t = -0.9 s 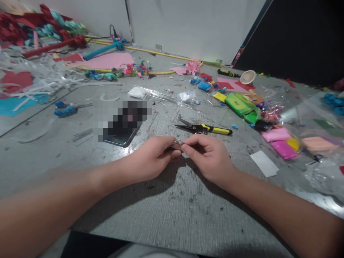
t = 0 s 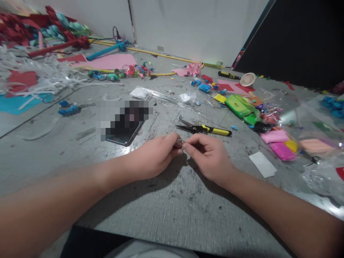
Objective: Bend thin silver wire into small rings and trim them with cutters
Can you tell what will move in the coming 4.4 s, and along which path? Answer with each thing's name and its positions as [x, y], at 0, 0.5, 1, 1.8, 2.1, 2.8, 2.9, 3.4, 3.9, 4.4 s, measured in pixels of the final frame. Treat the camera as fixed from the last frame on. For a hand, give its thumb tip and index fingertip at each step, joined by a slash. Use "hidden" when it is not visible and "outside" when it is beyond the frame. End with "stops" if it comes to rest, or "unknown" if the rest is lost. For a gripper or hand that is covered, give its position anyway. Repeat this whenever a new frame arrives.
silver wire ring piece: [179, 144] [176, 146] [174, 139] [175, 141] [176, 139] [177, 139] [177, 138] [180, 140] stops
left hand: [179, 149]/[175, 152] [185, 150]/[174, 157] [182, 137]/[178, 140] [181, 131]/[179, 136] [178, 131]/[179, 135] [176, 133]/[179, 134] [175, 133]/[179, 134] [177, 134]/[182, 135] [180, 140]/[180, 140] [179, 135]/[180, 135]
right hand: [184, 145]/[184, 150] [182, 145]/[181, 147] [178, 150]/[180, 147] [180, 148]/[181, 146] [183, 144]/[184, 143] [188, 137]/[187, 142] [188, 137]/[187, 141] [189, 137]/[186, 142] [189, 138]/[186, 143] [186, 141]/[187, 145]

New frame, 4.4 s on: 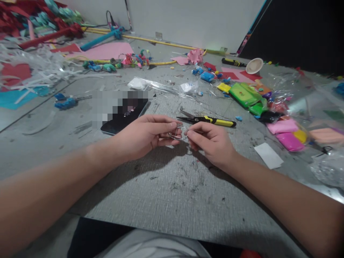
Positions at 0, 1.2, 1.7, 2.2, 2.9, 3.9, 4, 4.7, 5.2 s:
silver wire ring piece: [179, 133] [182, 132] [183, 133] [182, 133] [181, 131] [182, 134] [182, 132] [174, 124] [165, 106]
yellow and black pliers: [206, 120] [206, 120] [206, 120] [206, 120] [206, 120] [206, 120] [206, 120] [209, 128] [204, 125]
left hand: [179, 125]/[180, 126] [181, 130]/[183, 129] [180, 132]/[183, 130] [180, 131]/[182, 129] [180, 128]/[180, 126] [180, 130]/[181, 129] [179, 129]/[180, 128] [171, 117]/[168, 118] [161, 102]/[161, 100]
right hand: [187, 132]/[188, 137] [190, 127]/[190, 130] [191, 127]/[190, 131] [191, 126]/[190, 132] [190, 124]/[190, 131] [190, 129]/[189, 134] [192, 126]/[190, 126] [220, 136]/[214, 127] [206, 137]/[201, 123]

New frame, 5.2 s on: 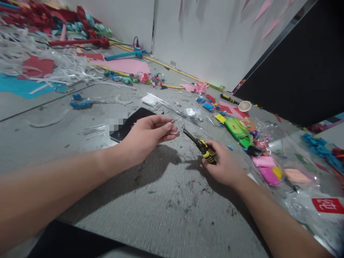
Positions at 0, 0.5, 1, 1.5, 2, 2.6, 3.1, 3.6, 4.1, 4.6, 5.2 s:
silver wire ring piece: [177, 128] [179, 129] [179, 129] [178, 130] [178, 130] [179, 130] [178, 127] [176, 132] [177, 134] [176, 137] [177, 138]
yellow and black pliers: [205, 149] [209, 149] [208, 150] [207, 151] [207, 151] [208, 152] [207, 149] [207, 142] [207, 143] [204, 146] [205, 146]
left hand: [176, 124]/[175, 122] [177, 124]/[176, 123] [177, 124]/[177, 122] [178, 127]/[177, 125] [178, 127]/[177, 124] [178, 125]/[177, 123] [176, 122]/[176, 120] [179, 127]/[177, 125] [176, 132]/[176, 133] [174, 135]/[175, 137] [177, 136]/[176, 138]
right hand: [205, 160]/[202, 146] [208, 159]/[204, 148] [208, 159]/[203, 151] [207, 160]/[202, 148] [206, 161]/[202, 149] [207, 161]/[202, 154] [206, 158]/[204, 145] [214, 155]/[214, 137] [218, 156]/[217, 140] [217, 158]/[215, 143] [215, 156]/[215, 143]

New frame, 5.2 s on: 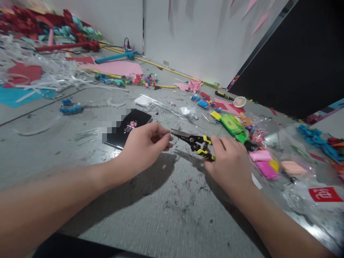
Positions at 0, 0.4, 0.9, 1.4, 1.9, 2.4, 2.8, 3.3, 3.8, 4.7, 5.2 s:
silver wire ring piece: [170, 138] [170, 137] [166, 135] [164, 134] [165, 135] [166, 133] [164, 131] [164, 129] [164, 130] [181, 154] [180, 156]
yellow and black pliers: [200, 144] [199, 145] [202, 145] [200, 149] [200, 151] [200, 155] [198, 155] [202, 149] [199, 153] [201, 146] [201, 146]
left hand: [171, 136]/[170, 139] [172, 136]/[169, 137] [164, 126]/[164, 130] [163, 125]/[162, 127] [162, 124]/[162, 125] [160, 119]/[160, 122] [158, 118]/[158, 119] [158, 119]/[158, 120] [158, 118]/[158, 119] [181, 150]/[181, 147] [180, 159]/[181, 150]
right hand: [211, 154]/[210, 141] [212, 155]/[210, 141] [208, 155]/[207, 142] [204, 158]/[202, 153] [204, 160]/[201, 155] [200, 163]/[200, 165] [193, 163]/[197, 167] [194, 153]/[198, 154] [192, 157]/[195, 152] [191, 153]/[188, 153] [187, 157]/[183, 158]

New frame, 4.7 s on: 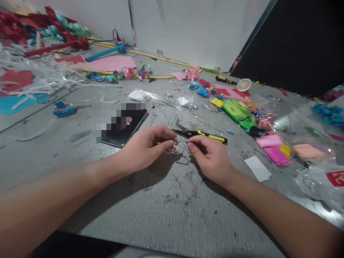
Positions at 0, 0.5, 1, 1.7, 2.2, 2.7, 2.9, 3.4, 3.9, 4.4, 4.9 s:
silver wire ring piece: [178, 147] [177, 149] [175, 154] [175, 152] [178, 148] [178, 147] [178, 148] [177, 147] [176, 155] [174, 160] [175, 165]
left hand: [177, 142]/[178, 140] [178, 152]/[178, 142] [179, 159]/[181, 157] [178, 156]/[180, 152] [176, 148]/[177, 145] [177, 147]/[179, 144] [177, 148]/[179, 146] [179, 149]/[180, 140] [181, 148]/[180, 144] [181, 154]/[182, 147] [181, 156]/[185, 157]
right hand: [189, 144]/[186, 145] [185, 149]/[181, 150] [182, 157]/[177, 157] [183, 157]/[179, 157] [188, 152]/[187, 155] [185, 150]/[186, 153] [185, 151]/[186, 153] [187, 155]/[185, 157] [188, 158]/[183, 159] [192, 159]/[179, 160] [187, 163]/[176, 164]

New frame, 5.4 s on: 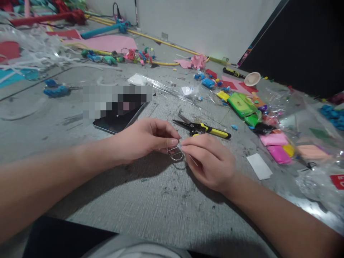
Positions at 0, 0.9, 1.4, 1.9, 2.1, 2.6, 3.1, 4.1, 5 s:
silver wire ring piece: [176, 151] [176, 146] [173, 148] [178, 148] [178, 149] [177, 154] [179, 155] [183, 160] [183, 156]
left hand: [180, 144]/[181, 142] [178, 138]/[175, 135] [176, 146]/[181, 140] [181, 146]/[181, 145] [182, 146]/[181, 147] [186, 147]/[177, 155] [187, 150]/[177, 155] [184, 158]/[181, 154] [182, 163]/[179, 157]
right hand: [188, 156]/[178, 153] [193, 149]/[183, 147] [192, 148]/[182, 148] [186, 145]/[191, 131] [183, 144]/[188, 134] [186, 140]/[187, 133] [183, 141]/[184, 145] stops

